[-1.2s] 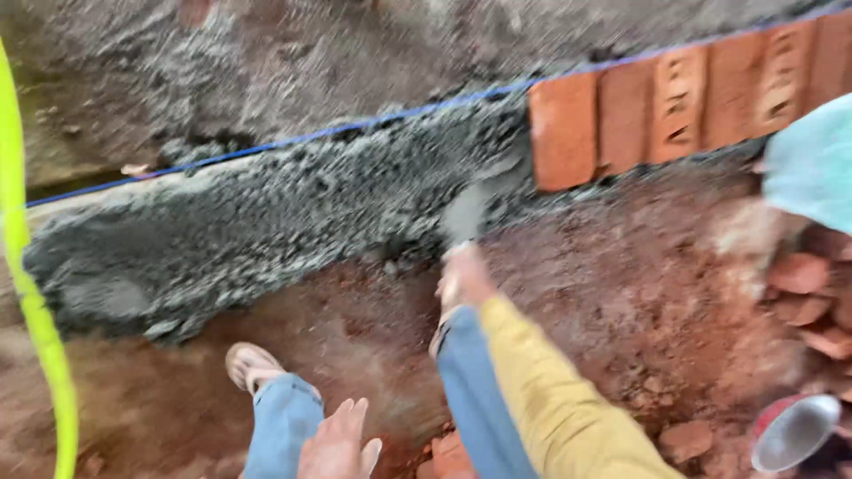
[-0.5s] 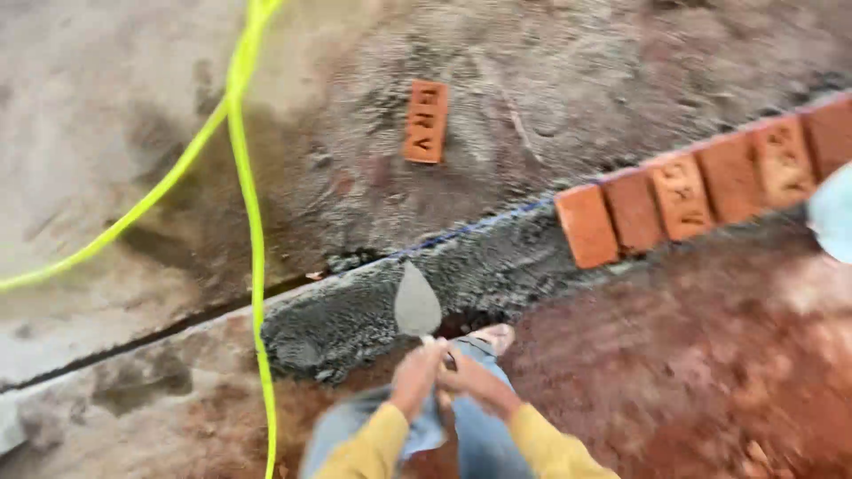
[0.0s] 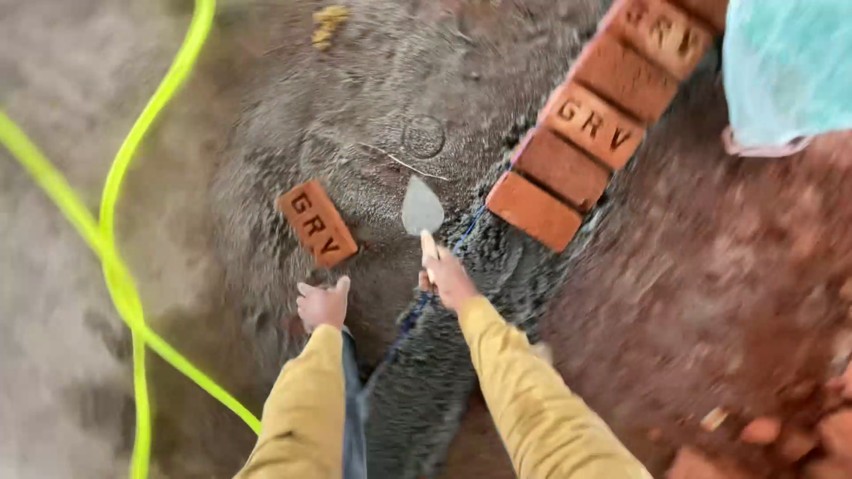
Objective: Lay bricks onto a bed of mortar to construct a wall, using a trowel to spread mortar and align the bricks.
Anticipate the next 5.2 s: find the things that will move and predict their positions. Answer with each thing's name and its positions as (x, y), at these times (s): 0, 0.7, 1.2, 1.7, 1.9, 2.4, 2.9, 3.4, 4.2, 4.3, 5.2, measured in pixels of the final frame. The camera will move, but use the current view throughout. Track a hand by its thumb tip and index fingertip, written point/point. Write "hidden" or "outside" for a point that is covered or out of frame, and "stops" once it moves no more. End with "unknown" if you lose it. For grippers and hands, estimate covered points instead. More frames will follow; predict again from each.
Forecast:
steel trowel with wooden handle: (423, 217) (433, 154) stops
red clay brick: (318, 224) (348, 255) (523, 251) (528, 244) (526, 244) (654, 206) stops
left hand: (354, 274)/(312, 277) (351, 281)/(329, 246) (415, 371)/(406, 312) (422, 356)/(413, 306) (420, 350)/(409, 303) (404, 360)/(405, 316) (416, 331)/(428, 311) (556, 393)/(555, 346) outside outside outside
right hand: (430, 256)/(427, 251) (380, 278)/(400, 265) (501, 267)/(534, 218) (503, 262)/(525, 208) (501, 256)/(525, 205) (487, 258)/(521, 221) (513, 363)/(531, 369) (558, 412)/(545, 393) outside outside outside

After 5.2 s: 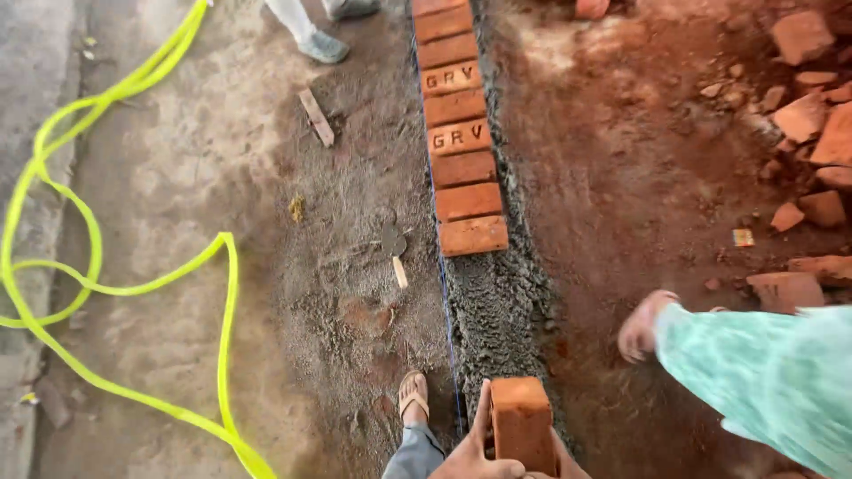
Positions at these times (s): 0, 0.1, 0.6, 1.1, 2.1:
red clay brick: (522, 426) (473, 368) (448, 245) (449, 240) (456, 242)
left hand: (509, 452)/(480, 378) (470, 402)/(459, 348) (426, 394)/(419, 371) (430, 407)/(424, 378) (424, 392)/(417, 369)
right hand: outside/(557, 432) (503, 427)/(524, 362) (464, 276)/(458, 239) (462, 266)/(452, 232) (469, 267)/(459, 233)

